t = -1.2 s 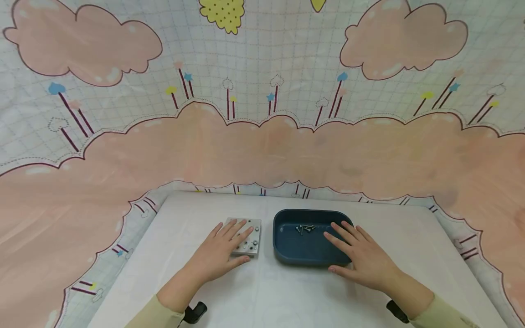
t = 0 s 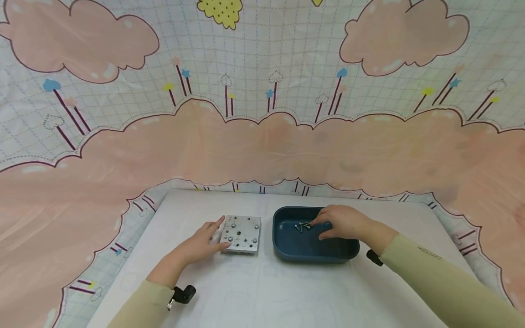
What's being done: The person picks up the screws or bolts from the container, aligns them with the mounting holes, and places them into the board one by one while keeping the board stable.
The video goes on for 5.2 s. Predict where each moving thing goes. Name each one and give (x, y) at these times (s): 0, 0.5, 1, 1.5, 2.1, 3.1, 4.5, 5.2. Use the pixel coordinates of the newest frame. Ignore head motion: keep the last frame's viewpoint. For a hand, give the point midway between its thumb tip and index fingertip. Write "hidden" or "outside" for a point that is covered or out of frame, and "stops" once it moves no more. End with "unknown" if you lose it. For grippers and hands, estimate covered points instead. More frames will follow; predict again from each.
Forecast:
small silver screw: (298, 228) (298, 228) hidden hidden hidden hidden (280, 213) (252, 210)
right hand: (309, 234) (299, 230) (295, 227) (297, 231) (296, 231) (294, 230) (274, 212) (245, 207)

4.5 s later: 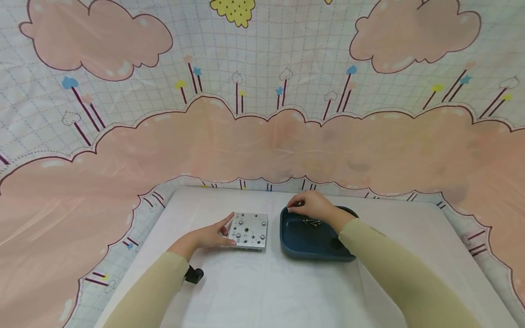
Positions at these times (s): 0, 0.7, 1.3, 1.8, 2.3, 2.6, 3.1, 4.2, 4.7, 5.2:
small silver screw: (288, 210) (259, 206) (243, 211) stops
right hand: (282, 209) (253, 204) (237, 208) (236, 212) (237, 214) (241, 207) (266, 203) (301, 222) (298, 224) (298, 225)

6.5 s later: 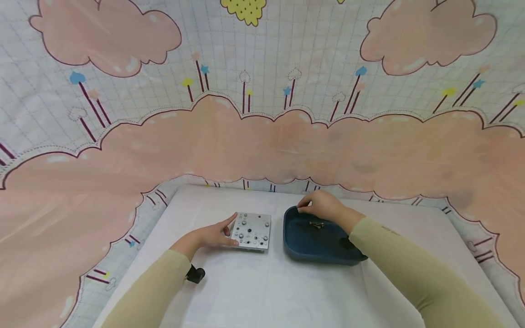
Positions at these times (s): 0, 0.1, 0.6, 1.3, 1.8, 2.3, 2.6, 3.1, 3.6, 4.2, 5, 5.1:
small silver screw: (299, 210) (296, 211) (276, 210) (259, 216) stops
right hand: (292, 210) (290, 210) (270, 210) (253, 214) (254, 215) (253, 217) (253, 215) (261, 204) (296, 212) (307, 223) stops

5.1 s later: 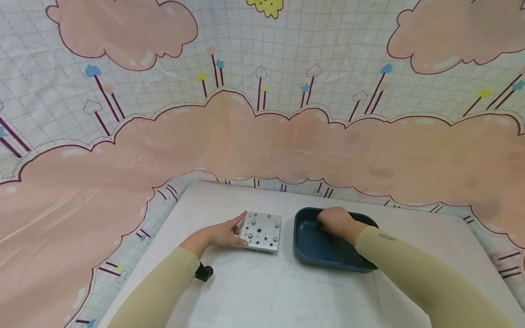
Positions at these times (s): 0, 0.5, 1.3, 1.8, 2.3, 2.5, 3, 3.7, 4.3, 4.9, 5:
small silver screw: hidden (314, 223) (293, 209) (265, 211) (250, 216) stops
right hand: (316, 228) (310, 226) (286, 210) (259, 209) (245, 213) (244, 214) (244, 215) (251, 207) (306, 210) (324, 227) (324, 228)

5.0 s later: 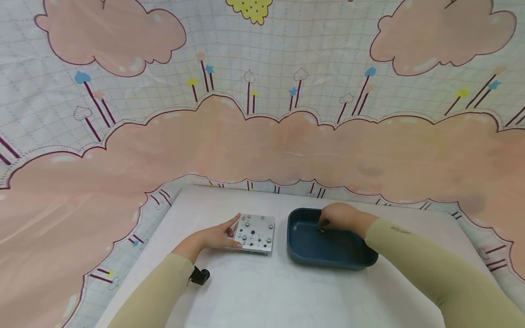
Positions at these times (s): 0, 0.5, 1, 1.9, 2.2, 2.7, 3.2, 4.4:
silver bolt: hidden hidden hidden hidden hidden (305, 221) (294, 216) (252, 229)
right hand: (317, 228) (315, 232) (307, 232) (301, 232) (301, 231) (298, 224) (288, 219) (247, 229)

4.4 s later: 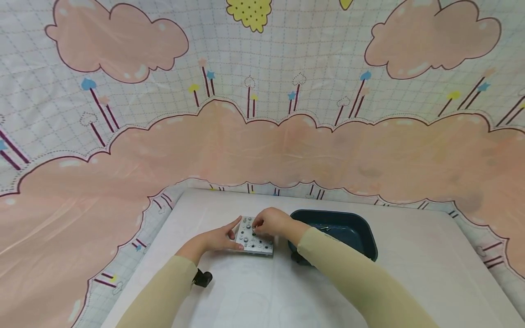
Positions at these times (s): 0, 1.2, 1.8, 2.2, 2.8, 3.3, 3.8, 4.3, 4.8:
right hand: (249, 231) (252, 220) (302, 217) (319, 224) (320, 229) (322, 229) (317, 233) (314, 232) (307, 226)

